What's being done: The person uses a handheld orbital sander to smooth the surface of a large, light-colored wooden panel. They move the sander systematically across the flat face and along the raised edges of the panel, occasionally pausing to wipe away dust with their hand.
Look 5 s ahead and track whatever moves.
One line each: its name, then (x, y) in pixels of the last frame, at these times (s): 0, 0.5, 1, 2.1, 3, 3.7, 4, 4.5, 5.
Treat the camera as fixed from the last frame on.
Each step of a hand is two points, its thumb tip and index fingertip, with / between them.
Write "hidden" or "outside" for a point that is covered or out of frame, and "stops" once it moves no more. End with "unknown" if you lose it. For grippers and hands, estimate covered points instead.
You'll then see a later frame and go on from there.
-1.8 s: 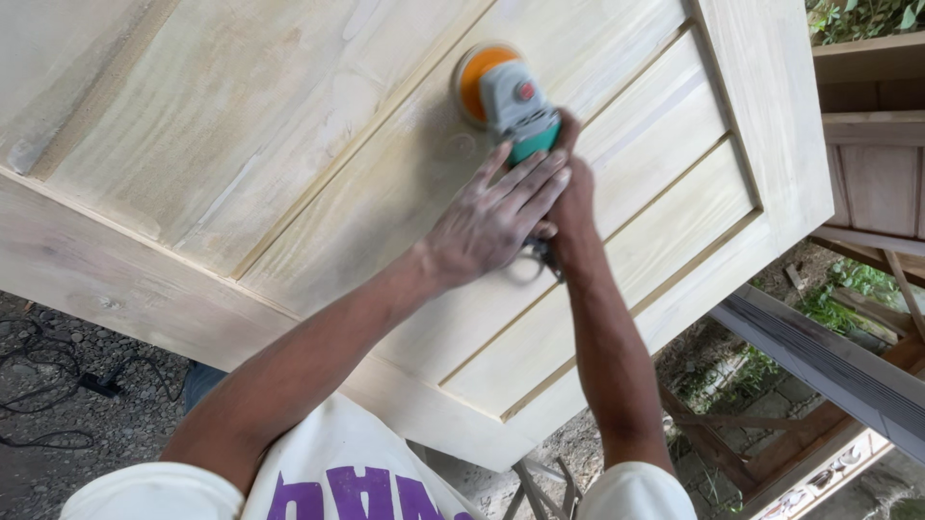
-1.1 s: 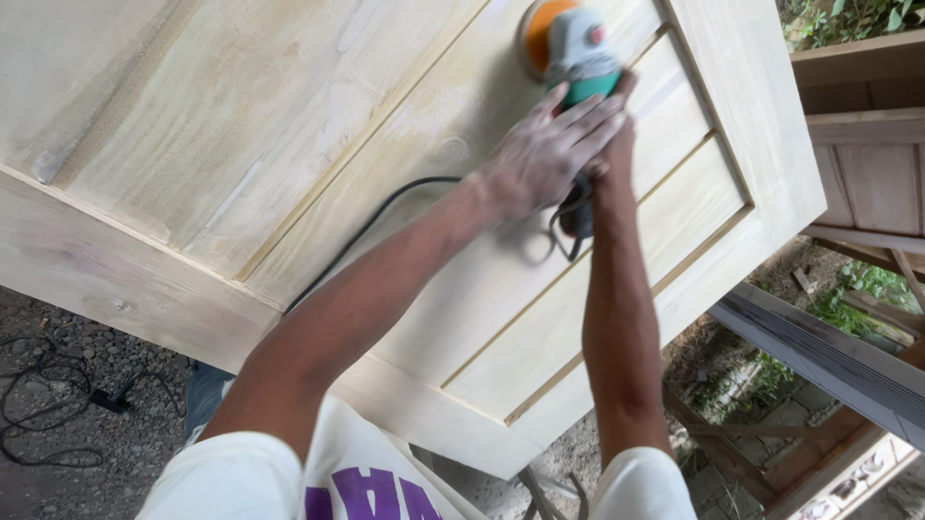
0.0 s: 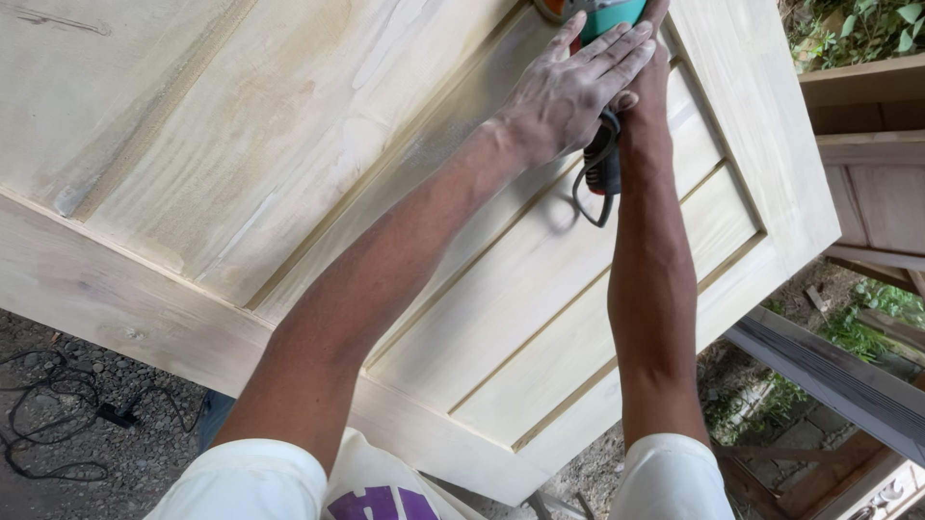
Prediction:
teal and gray corded sander with orange disc: (604, 17) (595, 70) (636, 35) (377, 297) (427, 291) (510, 231) (426, 313) (375, 348) (369, 363)
left hand: (631, 90)/(652, 47) (609, 136)/(634, 103) (655, 116)/(674, 75) (421, 378)/(409, 329) (450, 360)/(452, 324) (525, 288)/(542, 262) (447, 382)/(448, 345) (402, 408)/(397, 373) (396, 423)/(393, 387)
right hand: (626, 27)/(642, 1) (590, 83)/(619, 60) (657, 45)/(656, 41) (393, 306)/(405, 261) (430, 300)/(453, 268) (506, 238)/(530, 221) (426, 321)/(448, 289) (386, 345)/(396, 315) (378, 362)/(389, 331)

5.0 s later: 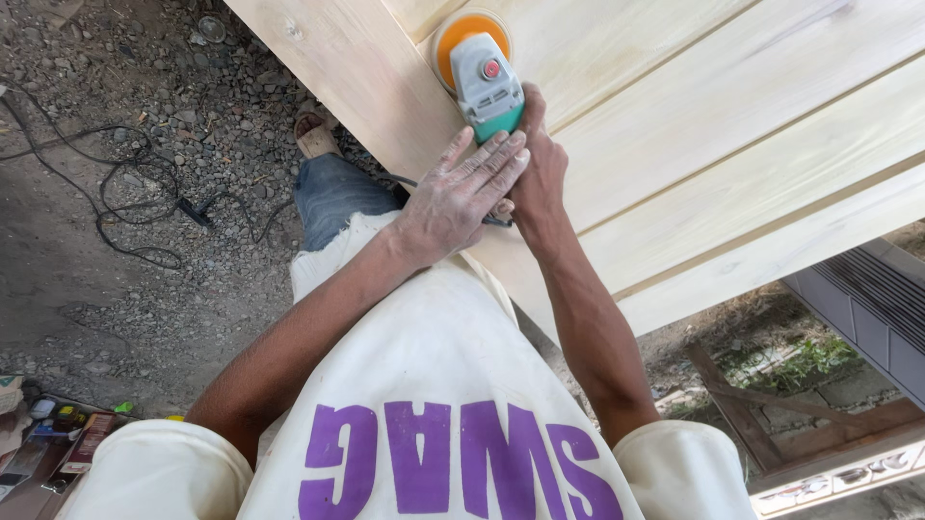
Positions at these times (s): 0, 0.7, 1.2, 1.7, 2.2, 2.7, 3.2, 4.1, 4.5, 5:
teal and gray corded sander with orange disc: (496, 117) (607, 122) (586, 149) (770, 21) (590, 135) (540, 167) (556, 200) (540, 169) (554, 151) (695, 75)
left hand: (509, 203)/(525, 150) (615, 201)/(638, 160) (593, 227)/(613, 183) (757, 97)/(802, 72) (593, 220)/(611, 170) (549, 249)/(565, 201) (555, 276)/(573, 233) (548, 248)/(563, 201) (559, 235)/(575, 188) (681, 160)/(722, 122)
right hand: (500, 128)/(529, 86) (606, 131)/(641, 108) (586, 156)/(615, 130) (761, 36)/(798, 17) (575, 149)/(620, 116) (539, 173)/(571, 139) (545, 209)/(582, 177) (542, 173)/(568, 140) (559, 164)/(589, 129) (711, 83)/(725, 62)

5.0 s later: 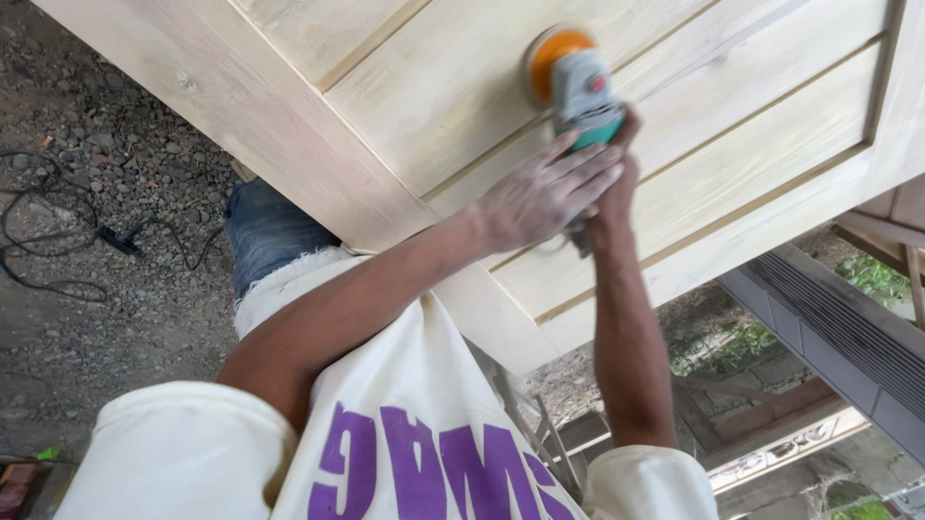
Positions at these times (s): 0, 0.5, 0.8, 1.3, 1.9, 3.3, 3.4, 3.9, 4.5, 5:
teal and gray corded sander with orange disc: (593, 121) (635, 78) (454, 175) (601, 86) (721, 21) (496, 162) (549, 129) (589, 99) (693, 42) (687, 8)
left hand: (585, 202)/(617, 169) (620, 153)/(663, 128) (469, 262)/(480, 214) (600, 185)/(632, 137) (708, 103)/(753, 76) (509, 244)/(523, 200) (554, 216)/(576, 176) (583, 187)/(612, 145) (665, 132)/(719, 95) (674, 92)/(721, 61)
right hand: (608, 128)/(621, 106) (637, 92)/(666, 70) (463, 191)/(489, 147) (598, 108)/(642, 62) (705, 37)/(743, 12) (498, 171)/(530, 131) (544, 148)/(580, 111) (583, 114)/(626, 83) (681, 56)/(730, 25) (671, 21)/outside

